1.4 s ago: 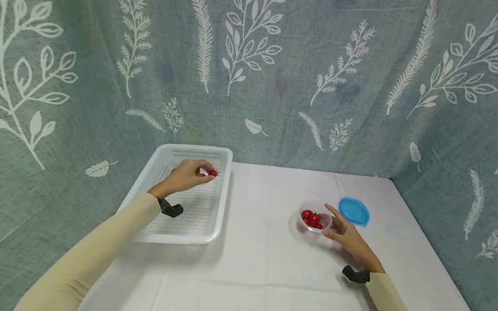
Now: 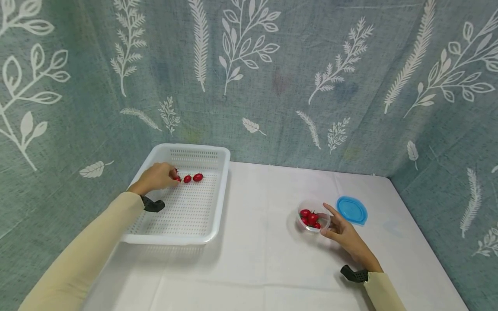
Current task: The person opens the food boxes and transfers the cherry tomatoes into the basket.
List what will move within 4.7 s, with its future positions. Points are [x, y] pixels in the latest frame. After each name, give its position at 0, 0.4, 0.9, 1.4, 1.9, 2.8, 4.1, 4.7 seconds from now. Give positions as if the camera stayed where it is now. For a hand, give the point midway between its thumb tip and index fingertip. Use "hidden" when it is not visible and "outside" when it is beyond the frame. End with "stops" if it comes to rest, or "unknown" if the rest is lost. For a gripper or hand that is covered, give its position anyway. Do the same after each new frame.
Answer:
left hand: [169, 182] [165, 188] [180, 175] [216, 164] [247, 173] [291, 205] [304, 220] [304, 217]

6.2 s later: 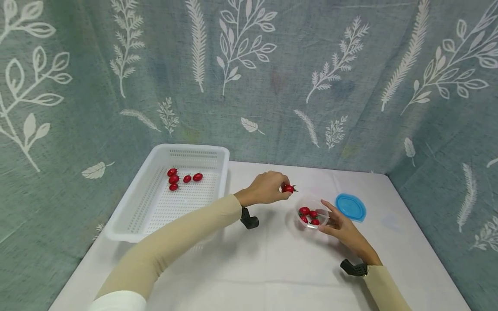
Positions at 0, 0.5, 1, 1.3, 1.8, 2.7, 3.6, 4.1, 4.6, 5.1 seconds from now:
red cherry tomato: [289, 189] [268, 179] [243, 171] [228, 168] [204, 171] [189, 178] [187, 187] [190, 198] stops
left hand: [280, 191] [259, 181] [236, 172] [222, 170] [199, 173] [182, 180] [184, 178] [202, 167] [227, 165] [255, 174]

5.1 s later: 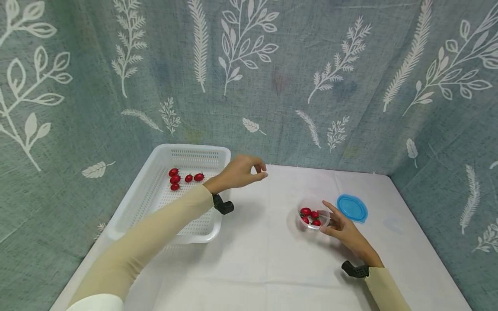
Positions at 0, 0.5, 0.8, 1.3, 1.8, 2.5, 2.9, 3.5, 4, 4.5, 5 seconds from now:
red cherry tomato: [306, 220] [306, 220] [306, 220] [306, 220] hidden hidden hidden [311, 216] [313, 215] [312, 207] [310, 205]
left hand: [257, 174] [279, 187] [291, 198] [300, 212] [301, 219] [298, 220] [299, 219] [298, 217] [302, 216] [303, 209] [302, 207]

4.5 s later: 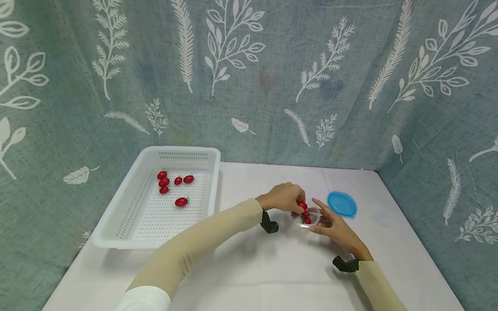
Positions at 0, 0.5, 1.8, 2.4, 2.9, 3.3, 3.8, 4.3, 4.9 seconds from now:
red cherry tomato: [303, 206] [301, 203] [267, 183] [247, 173] [222, 168] [205, 170] [185, 177] [177, 182] [174, 188]
left hand: [294, 208] [292, 205] [258, 185] [239, 174] [214, 170] [197, 173] [177, 178] [168, 184] [165, 190]

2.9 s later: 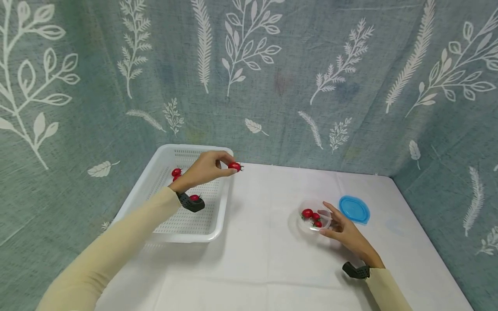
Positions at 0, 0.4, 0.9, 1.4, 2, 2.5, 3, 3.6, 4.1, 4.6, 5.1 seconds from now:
red cherry tomato: [235, 167] [219, 169] [200, 175] [191, 179] [188, 185] stops
left hand: [227, 169] [210, 171] [192, 175] [183, 180] [180, 186] [182, 182] [203, 168] [239, 171] [276, 186] [302, 205] [308, 212]

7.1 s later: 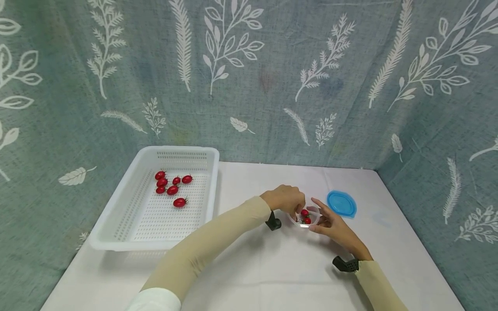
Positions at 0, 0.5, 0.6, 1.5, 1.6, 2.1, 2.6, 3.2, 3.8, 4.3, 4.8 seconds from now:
red cherry tomato: hidden hidden hidden [298, 214] [298, 215] [301, 214] [304, 210] [301, 203] [279, 187] [253, 175] [220, 174]
left hand: [286, 217] [286, 218] [286, 218] [286, 217] [286, 217] [289, 217] [295, 213] [294, 206] [272, 191] [246, 179] [214, 177]

